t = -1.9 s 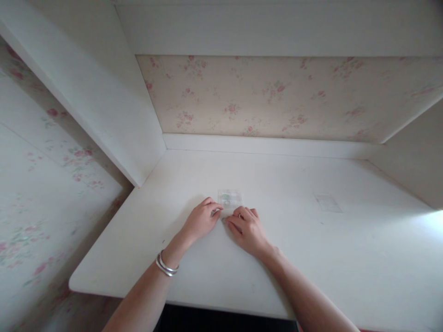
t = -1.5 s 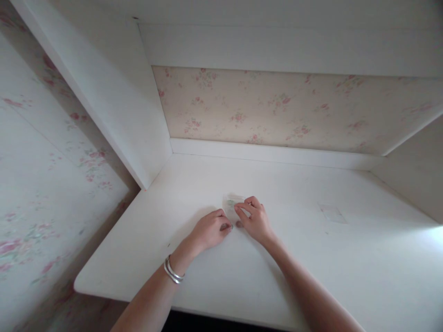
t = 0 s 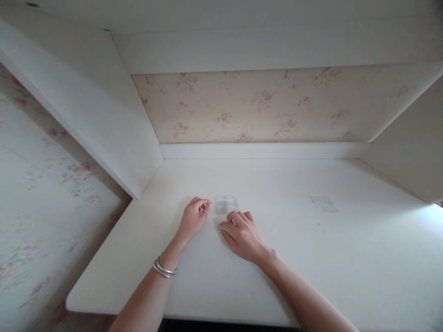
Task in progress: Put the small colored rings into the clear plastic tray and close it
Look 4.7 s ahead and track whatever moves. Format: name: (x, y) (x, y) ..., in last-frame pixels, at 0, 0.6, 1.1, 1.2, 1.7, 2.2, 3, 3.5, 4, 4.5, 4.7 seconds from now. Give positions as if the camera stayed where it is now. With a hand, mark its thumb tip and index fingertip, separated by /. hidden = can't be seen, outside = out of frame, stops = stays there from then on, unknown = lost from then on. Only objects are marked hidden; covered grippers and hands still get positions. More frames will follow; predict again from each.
left hand: (210, 204)/(212, 205) (209, 206)/(213, 208) (210, 207)/(214, 208) (211, 207)/(215, 209) (222, 215)/(224, 216) (232, 228)/(234, 225) (222, 208)/(225, 207) (220, 211)/(223, 210) (220, 219)/(225, 219) (220, 223)/(226, 224) (226, 227)/(230, 226)
right hand: (226, 230)/(224, 229) (227, 217)/(224, 218) (235, 205)/(233, 205) (242, 206)/(239, 206) (246, 212)/(243, 213) (245, 215)/(241, 215) (236, 227)/(231, 225) (235, 226)/(230, 225) (233, 212)/(228, 210) (241, 209)/(237, 209) (241, 219)/(237, 218)

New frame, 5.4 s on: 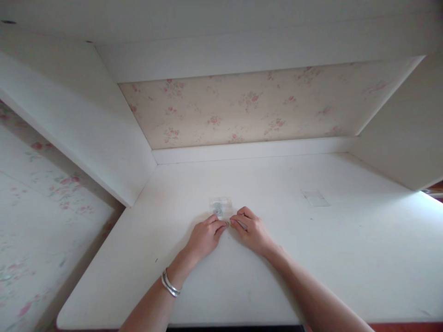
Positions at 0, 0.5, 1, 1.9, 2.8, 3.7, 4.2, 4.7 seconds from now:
left hand: (224, 227)/(228, 229) (225, 211)/(227, 212) (216, 209)/(218, 210) (224, 230)/(226, 229) (226, 210)/(229, 211) (217, 217)/(221, 216) (222, 222)/(224, 224) (226, 227)/(226, 228)
right hand: (235, 221)/(230, 222) (233, 223)/(229, 223) (228, 228)/(225, 227) (233, 211)/(229, 210) (236, 216)/(232, 216) (228, 228)/(226, 228) (233, 210)/(231, 210) (235, 205)/(233, 206)

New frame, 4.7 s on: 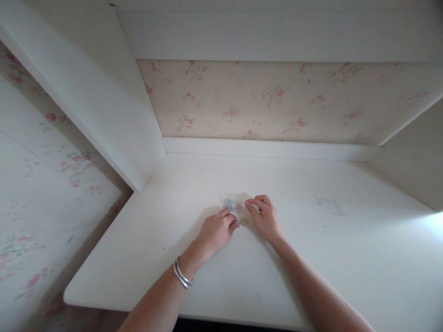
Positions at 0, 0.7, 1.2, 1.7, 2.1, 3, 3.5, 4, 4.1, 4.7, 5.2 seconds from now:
left hand: (237, 224)/(237, 225) (239, 203)/(239, 206) (220, 205)/(219, 206) (225, 212)/(227, 215) (239, 225)/(242, 225) (243, 201)/(244, 202) (240, 193)/(241, 196) (233, 212)/(236, 212) (234, 215)/(237, 216) (240, 228)/(244, 227) (242, 231)/(242, 232)
right hand: (248, 203)/(245, 203) (242, 226)/(238, 227) (239, 225)/(236, 228) (244, 205)/(240, 205) (255, 208)/(250, 209) (253, 217)/(247, 215) (252, 222)/(250, 225) (248, 222)/(246, 228) (248, 219)/(245, 225) (240, 195)/(238, 197) (250, 215)/(247, 218)

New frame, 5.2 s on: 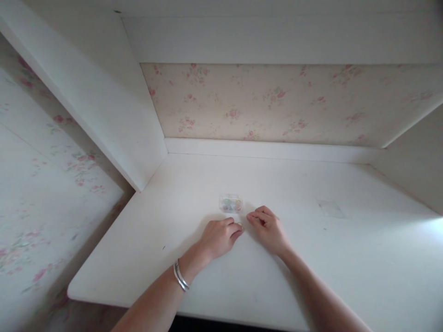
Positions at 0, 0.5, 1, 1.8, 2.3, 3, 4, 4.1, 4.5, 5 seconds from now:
clear plastic lid: (332, 209) (332, 209) (332, 209) (332, 209) (332, 209) (332, 209) (332, 209) (332, 209) (332, 209) (302, 206)
left hand: (241, 232)/(241, 233) (239, 217)/(239, 220) (240, 196)/(240, 198) (239, 230)/(240, 233) (243, 238)/(242, 238) (238, 238)/(240, 240) (239, 195)/(239, 198) (237, 193)/(237, 195) (221, 203)/(220, 204) (223, 212)/(226, 206)
right hand: (250, 216)/(247, 219) (246, 228)/(242, 227) (245, 231)/(245, 235) (242, 227)/(237, 230) (243, 227)/(240, 232) (241, 195)/(239, 198) (283, 207)/(278, 209) (284, 206)/(279, 209) (305, 205)/(306, 200) (322, 214)/(320, 213)

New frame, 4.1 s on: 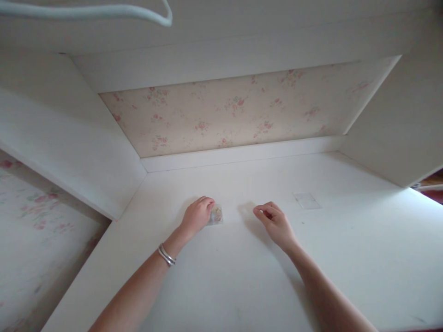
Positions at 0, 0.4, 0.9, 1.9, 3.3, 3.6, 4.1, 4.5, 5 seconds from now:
clear plastic lid: (307, 200) (307, 200) (278, 203) (217, 210) (218, 227) stops
clear plastic tray: (215, 215) (215, 215) (215, 215) (217, 220) (217, 233) stops
left hand: (212, 204)/(214, 205) (196, 218)/(197, 219) (199, 227)/(204, 220) (206, 238)/(204, 211) (209, 246)/(207, 215) (210, 248)/(211, 221) (211, 247)/(211, 222) (211, 247)/(212, 223) (209, 243)/(210, 221)
right hand: (256, 210)/(254, 212) (278, 204)/(280, 198) (296, 209)/(296, 208) (232, 208)/(229, 208) (224, 218)/(222, 224) (224, 219)/(222, 224) (223, 221)/(221, 224) (223, 221)/(221, 225) (225, 217)/(222, 221)

